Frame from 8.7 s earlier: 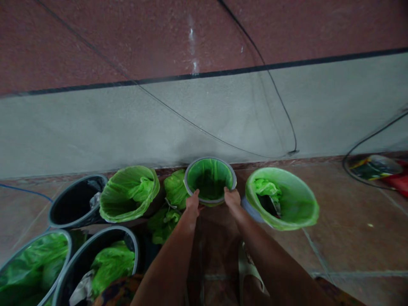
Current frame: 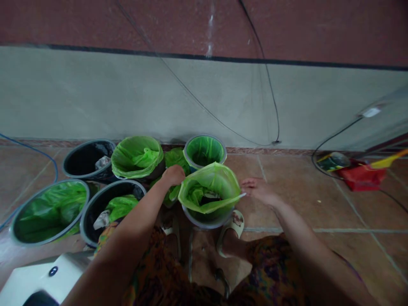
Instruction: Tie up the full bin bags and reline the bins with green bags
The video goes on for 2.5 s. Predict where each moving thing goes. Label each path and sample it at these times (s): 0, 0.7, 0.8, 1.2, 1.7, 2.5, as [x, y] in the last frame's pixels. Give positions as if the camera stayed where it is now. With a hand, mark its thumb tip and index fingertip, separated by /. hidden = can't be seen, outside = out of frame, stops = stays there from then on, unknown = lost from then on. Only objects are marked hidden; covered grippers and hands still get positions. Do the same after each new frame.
left hand: [186, 179]/[186, 181] [187, 165]/[188, 161] [187, 164]/[188, 160] [207, 180]/[208, 175] [196, 175]/[198, 170] [210, 168]/[212, 159]
right hand: [240, 191]/[241, 187] [243, 174]/[240, 171] [239, 179]/[236, 177] [210, 185]/[207, 176] [209, 190]/[207, 193] [207, 184]/[206, 174]

